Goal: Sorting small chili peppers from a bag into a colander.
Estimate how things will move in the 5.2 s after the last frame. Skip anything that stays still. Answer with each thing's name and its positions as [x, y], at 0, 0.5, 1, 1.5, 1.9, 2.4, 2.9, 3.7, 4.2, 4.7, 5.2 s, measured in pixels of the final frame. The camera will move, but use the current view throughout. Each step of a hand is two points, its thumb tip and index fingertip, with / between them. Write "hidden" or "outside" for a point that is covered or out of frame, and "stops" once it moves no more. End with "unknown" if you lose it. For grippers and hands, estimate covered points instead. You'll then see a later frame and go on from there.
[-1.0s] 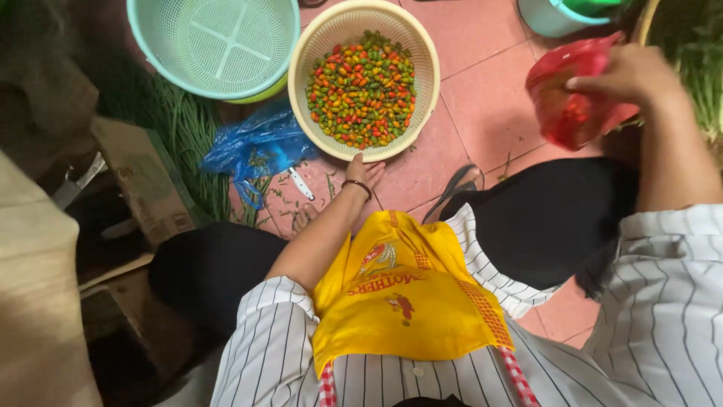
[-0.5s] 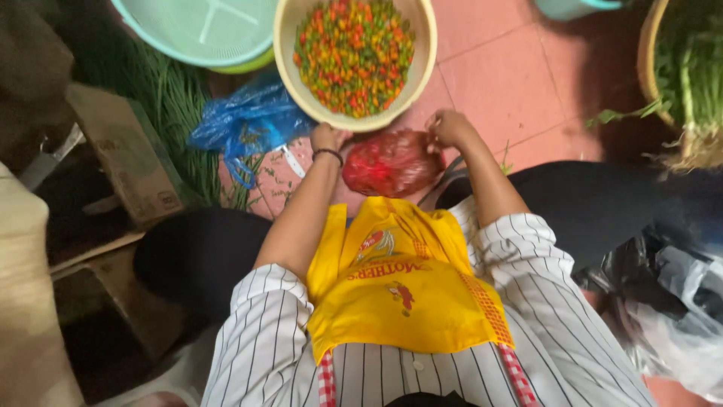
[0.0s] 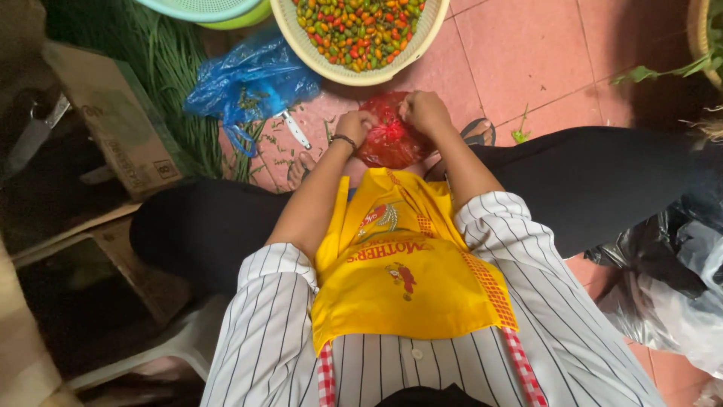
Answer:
red plastic bag: [392, 133] [393, 135] [394, 134] [391, 137] [394, 134] [409, 110] [415, 105] [417, 110] [416, 119] [405, 101] [389, 98]
small clear bag of chili peppers: hidden hidden hidden hidden hidden hidden hidden [390, 115] [385, 122] [388, 94] [366, 101]
left hand: [368, 125]/[374, 124] [384, 135]/[386, 120] [390, 124]/[385, 121] [387, 127]/[381, 127] [384, 123]/[381, 118] [366, 117]/[349, 122] [371, 112]/[357, 108] [364, 113]/[359, 93] [377, 118]/[362, 97] [366, 92]/[375, 75] [352, 100]/[350, 91]
right hand: [407, 113]/[407, 112] [396, 112]/[396, 115] [398, 107]/[409, 102] [394, 112]/[410, 110] [416, 85]/[415, 96] [450, 97]/[460, 92] [401, 116]/[409, 106] [399, 120]/[401, 97] [390, 133]/[397, 106] [394, 116]/[399, 79] [415, 80]/[417, 89]

